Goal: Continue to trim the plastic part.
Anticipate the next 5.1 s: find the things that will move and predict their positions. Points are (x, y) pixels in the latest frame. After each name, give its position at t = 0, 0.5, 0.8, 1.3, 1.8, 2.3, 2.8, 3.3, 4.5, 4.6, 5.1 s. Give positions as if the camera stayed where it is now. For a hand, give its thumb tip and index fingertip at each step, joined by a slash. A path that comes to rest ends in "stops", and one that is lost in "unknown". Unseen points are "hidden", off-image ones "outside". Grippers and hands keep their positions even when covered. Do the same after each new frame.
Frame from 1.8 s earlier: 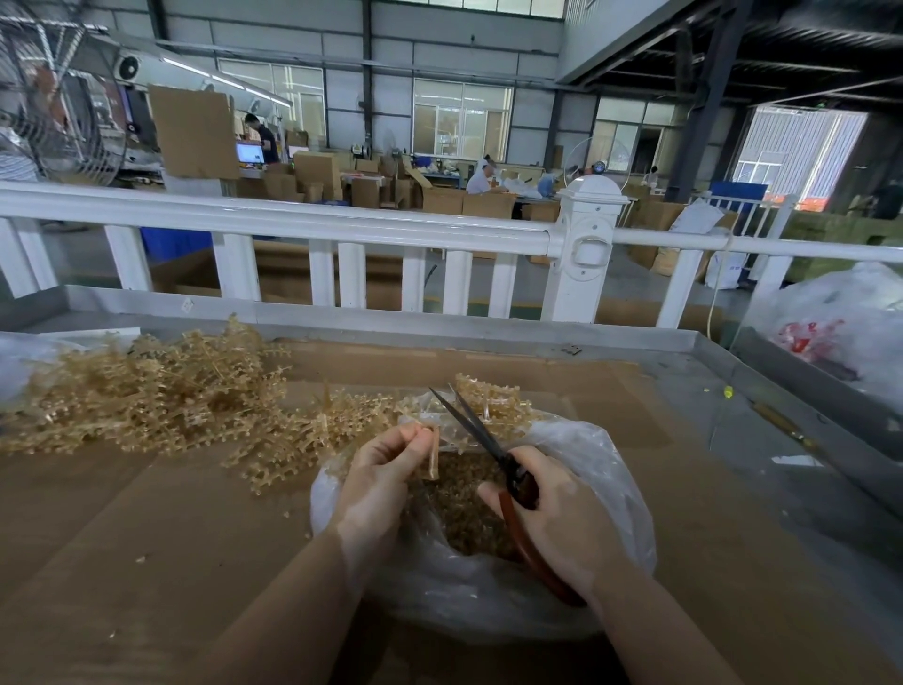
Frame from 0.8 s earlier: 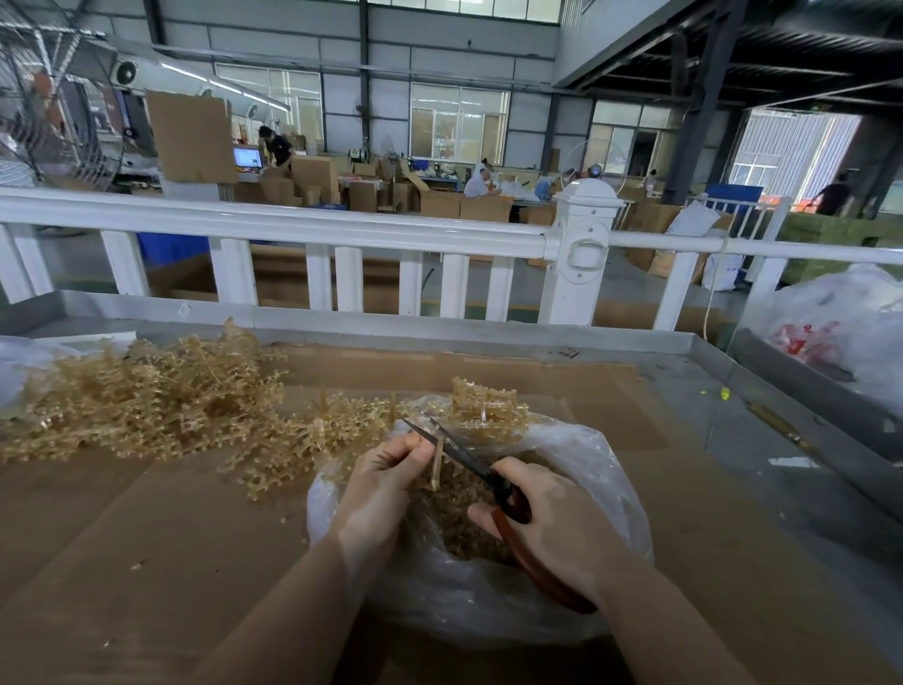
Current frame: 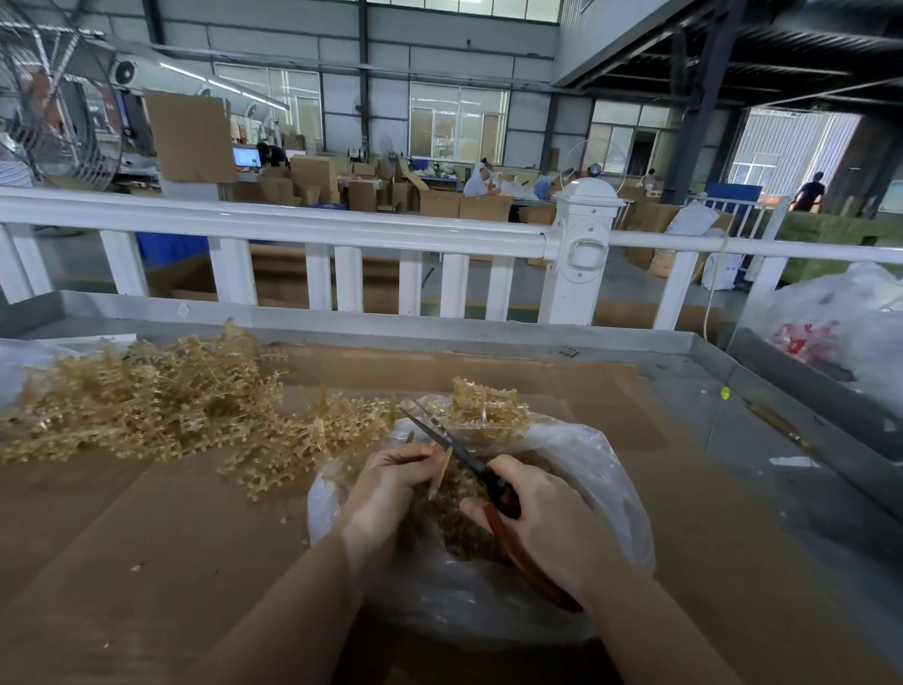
left hand: (439, 464)/(453, 464) (443, 462)/(454, 455) (439, 446)/(441, 448) (439, 449)/(439, 448) (443, 450)/(439, 452) stops
right hand: (460, 496)/(476, 487) (455, 493)/(472, 479) (460, 500)/(477, 485) (449, 485)/(468, 475) (450, 489)/(465, 471) (451, 492)/(464, 475) (460, 477)/(457, 465) (465, 472)/(460, 458) (473, 475)/(467, 451) (473, 476)/(468, 447) (469, 483)/(468, 450)

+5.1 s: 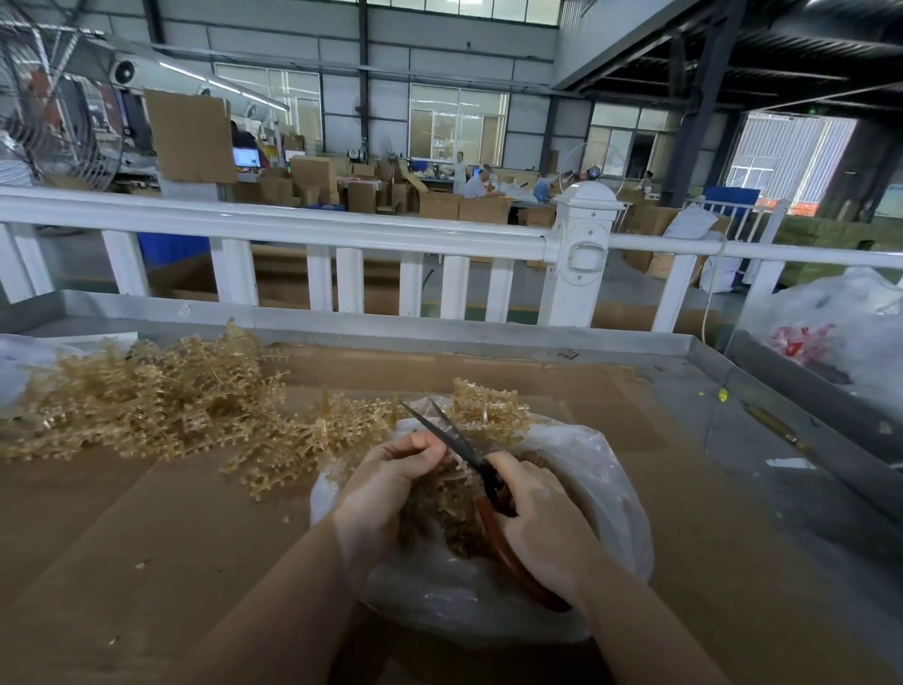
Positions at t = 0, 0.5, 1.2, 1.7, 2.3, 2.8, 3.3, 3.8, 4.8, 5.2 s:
red-handled scissors: (492, 489) (495, 488) (502, 490) (493, 490) (495, 490) (509, 475) (507, 445) (545, 418) (527, 445) (524, 448)
golden plastic sprig: (451, 475) (450, 472) (452, 470) (455, 468) (459, 474) (461, 469) (467, 452) (466, 440) (446, 457) (443, 452)
left hand: (449, 451)/(447, 453) (441, 447)/(448, 446) (442, 449)/(449, 445) (441, 451)/(450, 448) (449, 455)/(448, 452) (453, 449)/(454, 453) (451, 444)/(450, 421) (469, 450)/(466, 441) (481, 476)/(479, 468) (455, 455)/(455, 452)
right hand: (471, 482)/(469, 450) (470, 486)/(467, 470) (476, 489)/(475, 476) (469, 485)/(465, 476) (467, 485)/(463, 473) (490, 470)/(483, 462) (482, 451)/(477, 427) (504, 432)/(513, 398) (495, 461)/(503, 419) (487, 465)/(498, 422)

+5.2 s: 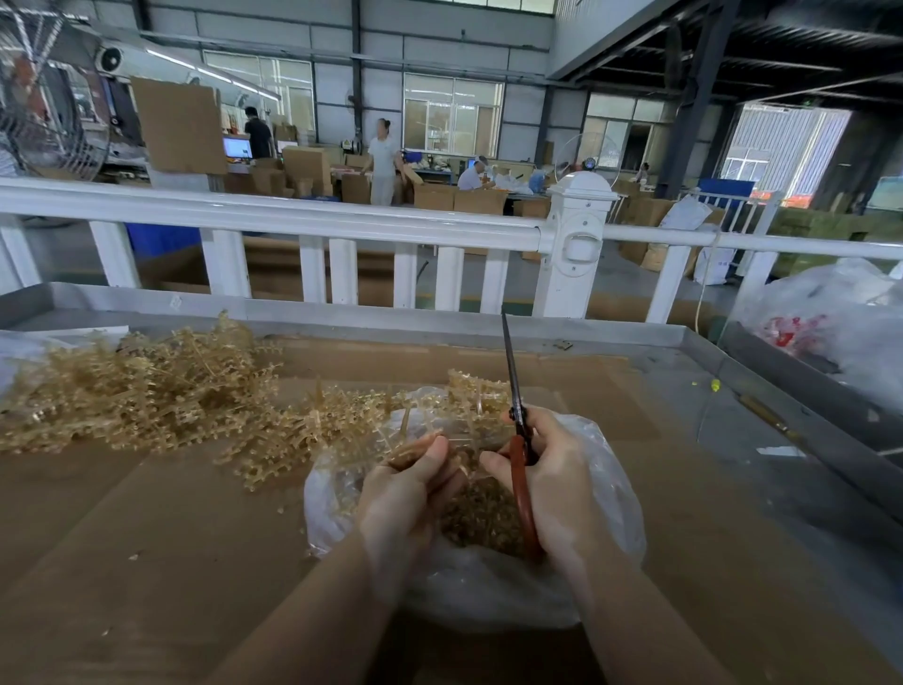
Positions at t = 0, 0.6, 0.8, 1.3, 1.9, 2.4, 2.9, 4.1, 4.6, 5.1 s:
red-handled scissors: (518, 438) (524, 443) (524, 452) (518, 481) (507, 511) (503, 494) (504, 507) (485, 494) stops
golden plastic sprig: (437, 442) (435, 438) (419, 422) (407, 407) (375, 384) (409, 393) (409, 409) (438, 429) (437, 434) (439, 436)
left hand: (449, 445)/(449, 442) (443, 445)/(443, 434) (428, 438)/(429, 427) (409, 427)/(406, 415) (388, 398)/(388, 383) (411, 419)/(406, 404) (406, 422)/(402, 414) (429, 438)/(421, 430) (432, 446)/(426, 438) (433, 449)/(429, 439)
right hand: (481, 454)/(492, 412) (486, 449)/(492, 423) (489, 447)/(495, 446) (480, 475)/(491, 481) (481, 524)/(492, 529) (465, 499)/(476, 509) (466, 514)/(489, 521) (445, 492)/(465, 495) (441, 495)/(458, 488) (447, 495)/(456, 474)

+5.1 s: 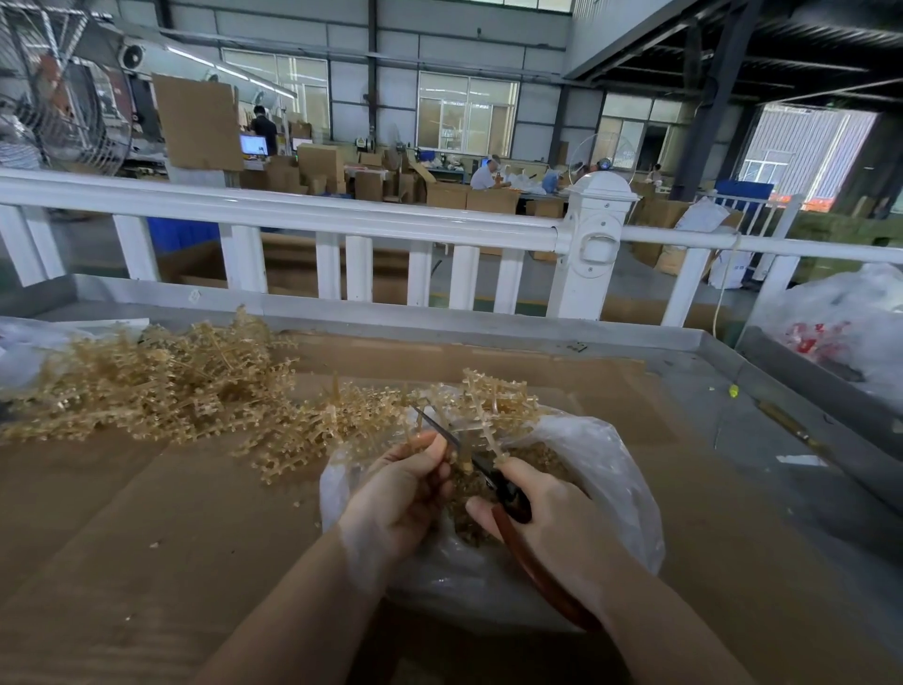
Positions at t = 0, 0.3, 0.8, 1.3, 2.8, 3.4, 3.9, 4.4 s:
red-handled scissors: (504, 499) (499, 494) (513, 497) (552, 463) (497, 481) (493, 486) (481, 474) (487, 482)
golden plastic sprig: (456, 435) (455, 436) (444, 431) (437, 417) (460, 438) (464, 448) stops
left hand: (449, 448)/(446, 438) (453, 450)/(450, 441) (438, 435)/(441, 433) (427, 424)/(427, 417) (456, 428)/(447, 429) (455, 429)/(462, 430) (455, 415)/(478, 416) (450, 430)/(450, 425)
right hand: (465, 494)/(472, 473) (457, 491)/(474, 485) (476, 496)/(492, 482) (516, 448)/(521, 466) (458, 470)/(478, 488) (457, 482)/(465, 471) (478, 460)/(474, 453) (474, 473)/(471, 461)

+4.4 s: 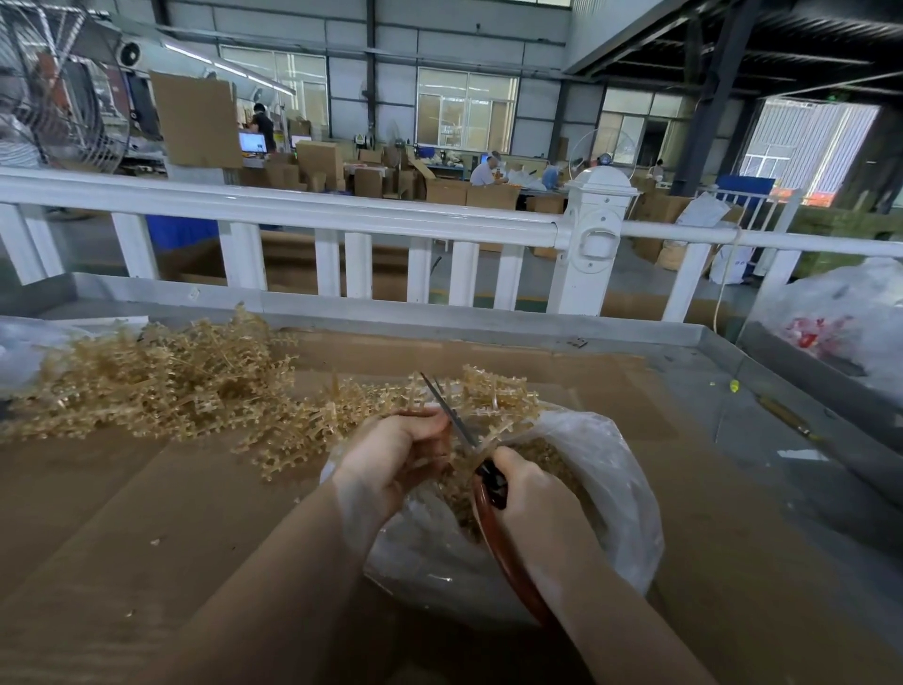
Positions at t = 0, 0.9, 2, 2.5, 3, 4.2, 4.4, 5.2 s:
red-handled scissors: (487, 477) (487, 479) (495, 482) (522, 462) (532, 452) (494, 485) (494, 487) (491, 493)
golden plastic sprig: (460, 443) (462, 456) (458, 466) (443, 433) (441, 414) (450, 461) (452, 465) (454, 473)
left hand: (450, 426)/(450, 420) (458, 431)/(466, 432) (452, 450)/(448, 442) (420, 434)/(442, 427) (423, 425)/(423, 417) (442, 456)/(433, 442) (444, 457)/(439, 440) (447, 452)/(443, 440)
right hand: (474, 468)/(471, 456) (488, 458)/(479, 450) (471, 468)/(469, 473) (497, 456)/(506, 454) (509, 443)/(522, 419) (475, 481)/(501, 445) (483, 481)/(499, 453) (482, 491)/(497, 459)

